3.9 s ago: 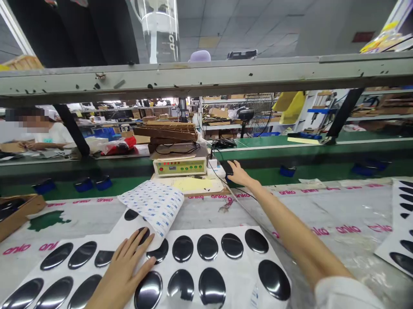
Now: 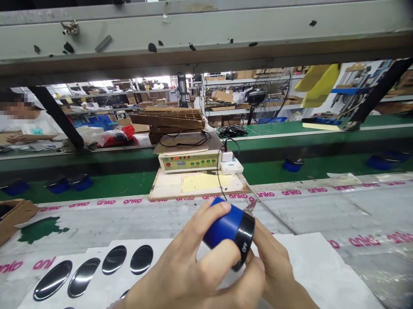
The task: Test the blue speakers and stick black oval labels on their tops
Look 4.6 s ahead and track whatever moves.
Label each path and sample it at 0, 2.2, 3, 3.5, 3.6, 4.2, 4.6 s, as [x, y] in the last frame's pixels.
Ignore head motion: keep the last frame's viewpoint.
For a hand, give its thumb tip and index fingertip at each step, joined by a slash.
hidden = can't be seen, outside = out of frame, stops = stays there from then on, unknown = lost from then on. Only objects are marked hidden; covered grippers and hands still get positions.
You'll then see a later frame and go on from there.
blue speaker with black top: [229, 233] [184, 210] stops
blue speaker with black top: hidden [229, 226] [212, 219] [206, 212] [204, 209] [203, 205] [204, 202]
black test cable with plug: [252, 240] hidden [247, 217] [239, 220] [239, 217] [235, 209] [233, 212]
left hand: [225, 249]/[253, 264] [206, 261]/[217, 181] [191, 192]/[215, 191] [196, 204]/[203, 182] [207, 216]/[200, 181] [200, 211]/[223, 225] [200, 215]/[207, 227]

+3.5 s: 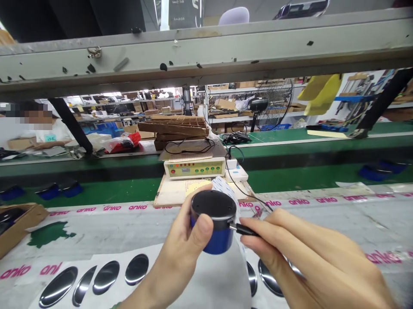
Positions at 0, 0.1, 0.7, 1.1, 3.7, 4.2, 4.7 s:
blue speaker with black top: [213, 221] [210, 218] [209, 213] [211, 210] [190, 225] [190, 225] hidden
blue speaker with black top: hidden hidden hidden hidden [313, 152] [196, 192] [195, 208]
black test cable with plug: [245, 229] [245, 227] [240, 218] [236, 222] [326, 148] [236, 153] [224, 204]
left hand: [205, 211]/[210, 190] [216, 223]/[207, 189] [207, 219]/[231, 232] [208, 223]/[216, 234] unknown
right hand: [250, 241]/[243, 229] [248, 239]/[243, 230] [236, 215]/[236, 233] [233, 219]/[225, 226] [316, 143]/[319, 143] [223, 167]/[233, 184] [225, 209]/[225, 223]

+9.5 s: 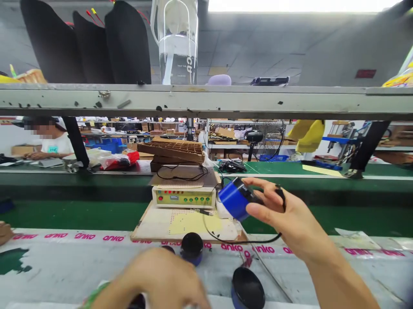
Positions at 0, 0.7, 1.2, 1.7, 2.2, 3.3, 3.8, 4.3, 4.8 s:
blue speaker with black top: [168, 251] [168, 251] [168, 251] [168, 251] [168, 251] [168, 251] [168, 251] [168, 251] [163, 262]
blue speaker with black top: [248, 290] [248, 290] [248, 290] [248, 290] [248, 290] [248, 290] [248, 290] [217, 286] [207, 293]
blue speaker with black top: [236, 199] [177, 233] [175, 240] [177, 237] [171, 237] [200, 234] [241, 256] [235, 257] [235, 257]
black test cable with plug: [280, 194] [202, 241] [203, 241] [205, 242] hidden [313, 192] hidden hidden hidden
right hand: [246, 201]/[270, 204] [198, 246]/[197, 261] [207, 247]/[215, 273] [208, 245]/[213, 270] [193, 242]/[188, 249] [300, 193]/[295, 191] unknown

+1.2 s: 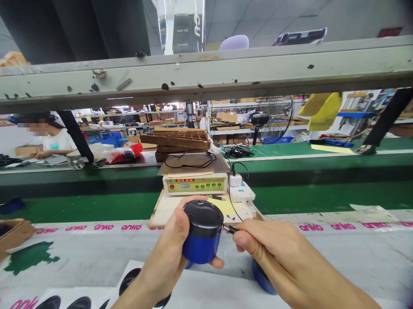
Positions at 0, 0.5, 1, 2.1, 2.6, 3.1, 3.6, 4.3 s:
blue speaker with black top: [263, 276] [263, 276] [263, 276] [263, 276] [263, 276] [241, 268] [239, 274] [239, 274]
blue speaker with black top: [203, 231] [204, 227] [203, 229] [223, 221] [263, 239] [256, 242] stops
black test cable with plug: [233, 230] [233, 230] hidden [373, 168] hidden hidden hidden [219, 219]
left hand: [185, 204]/[208, 200] [226, 238]/[201, 204] [208, 239]/[233, 244] [225, 226]/[217, 195] [290, 274]/[275, 241] [236, 295]/[240, 238] [191, 258]/[189, 230] [193, 271]/[185, 226]
right hand: [239, 236]/[252, 262] [238, 233]/[246, 257] [220, 231]/[217, 238] [356, 171]/[341, 169] unknown

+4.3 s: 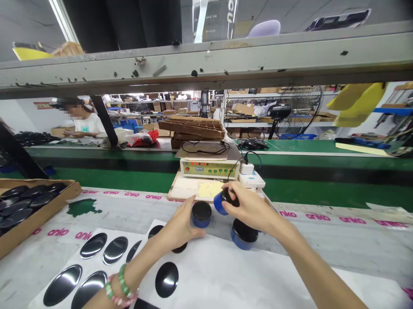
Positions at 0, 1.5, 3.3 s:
blue speaker with black top: [225, 202] [224, 210] [188, 211]
blue speaker with black top: [201, 214] [170, 208] [172, 210]
black test cable with plug: [232, 193] [225, 201] hidden
left hand: [207, 231]/[201, 198] [176, 209]/[170, 191] outside/[244, 282]
right hand: [226, 203]/[225, 197] [221, 214]/[226, 208] unknown

